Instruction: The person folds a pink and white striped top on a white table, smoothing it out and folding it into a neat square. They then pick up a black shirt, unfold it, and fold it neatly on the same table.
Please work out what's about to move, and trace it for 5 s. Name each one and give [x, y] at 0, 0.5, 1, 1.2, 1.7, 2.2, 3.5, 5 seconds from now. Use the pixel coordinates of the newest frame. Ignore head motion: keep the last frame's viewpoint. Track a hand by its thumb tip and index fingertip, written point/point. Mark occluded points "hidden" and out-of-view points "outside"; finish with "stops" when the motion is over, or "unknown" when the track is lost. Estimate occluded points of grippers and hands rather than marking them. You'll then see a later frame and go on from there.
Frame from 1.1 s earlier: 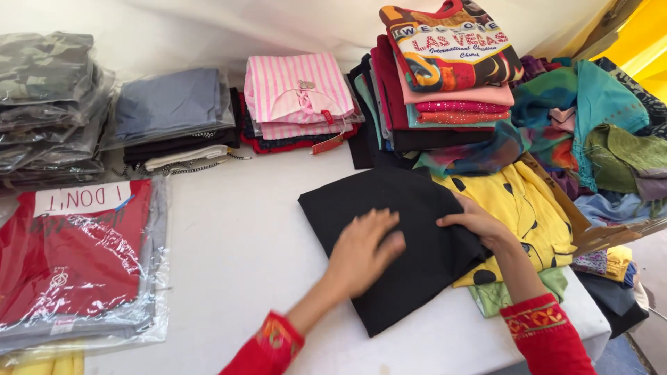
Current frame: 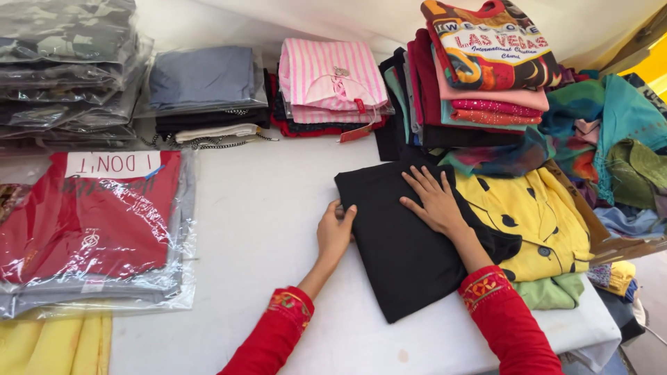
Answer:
black shirt: [413, 235] [319, 230] [314, 224] [315, 225] [320, 232] [323, 233] [370, 207] [322, 232]
left hand: [353, 206]/[339, 200] [261, 203]/[239, 182] [307, 295]/[326, 274] [318, 305]/[327, 281] [384, 282]/[395, 258] [391, 290]/[394, 255] [295, 185]/[322, 182] [339, 143]/[325, 138]
right hand: [401, 200]/[405, 171] [343, 215]/[344, 182] [394, 267]/[393, 260] [398, 273]/[392, 267] [342, 157]/[349, 157] [349, 164]/[349, 141] [458, 174]/[455, 155] [361, 185]/[368, 177]

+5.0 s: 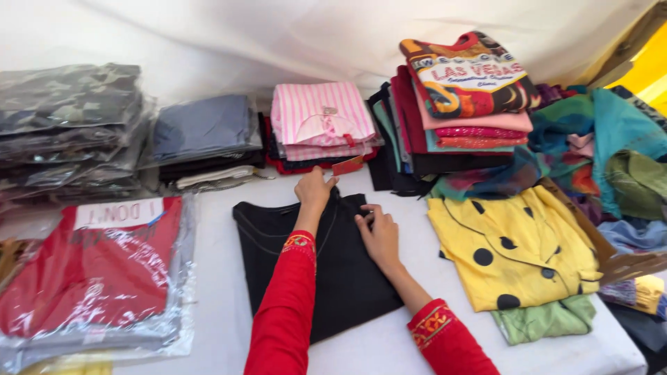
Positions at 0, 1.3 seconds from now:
left hand: [336, 176]/[322, 172] [253, 220]/[247, 206]
right hand: [359, 217]/[364, 208] [345, 206]/[345, 183]

